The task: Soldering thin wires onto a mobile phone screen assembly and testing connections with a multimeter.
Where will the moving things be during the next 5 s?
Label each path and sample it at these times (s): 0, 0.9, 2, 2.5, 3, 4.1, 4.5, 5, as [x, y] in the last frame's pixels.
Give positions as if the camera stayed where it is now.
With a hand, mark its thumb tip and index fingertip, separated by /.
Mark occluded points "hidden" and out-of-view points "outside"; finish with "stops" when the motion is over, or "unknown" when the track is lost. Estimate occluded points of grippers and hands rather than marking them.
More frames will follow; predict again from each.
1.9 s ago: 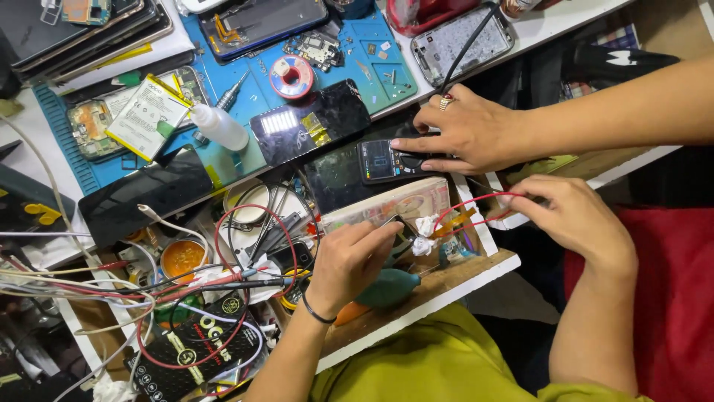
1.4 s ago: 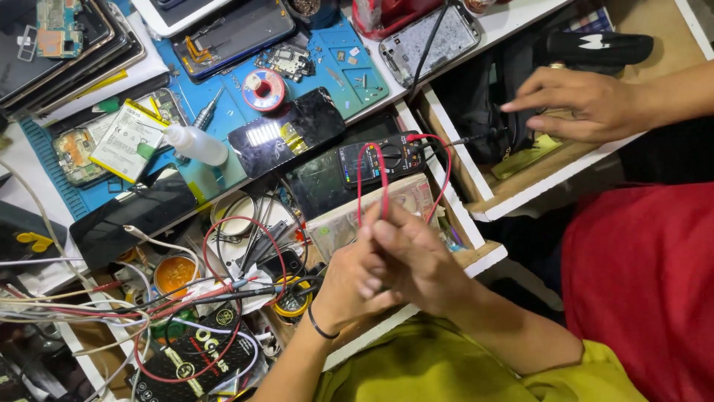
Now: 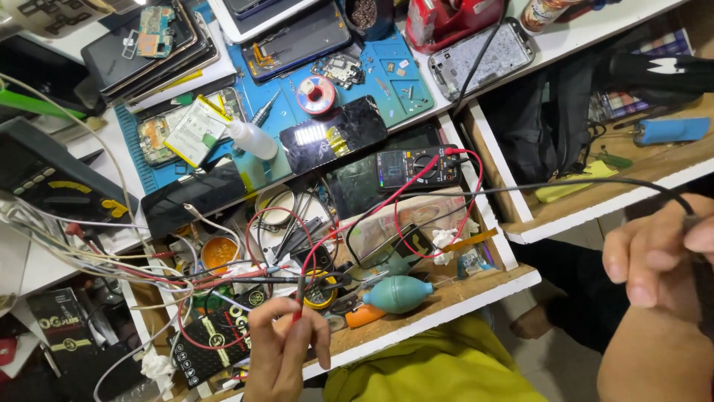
red multimeter probe: [298, 307] [343, 281] [430, 182] [388, 169] [368, 129] [360, 117] stops
black multimeter probe: [692, 223] [288, 301] [110, 334] [253, 234] [299, 187] [298, 168] stops
left hand: [301, 321]/[301, 309] [325, 316]/[299, 298] [106, 346]/[92, 336] [258, 239]/[235, 205] [309, 177]/[306, 162] [307, 171]/[303, 158] stops
right hand: outside/[696, 261] [323, 310]/[300, 260] [440, 209]/[435, 186] [390, 170]/[378, 131] [347, 134]/[345, 126] [337, 129]/[344, 135] stops

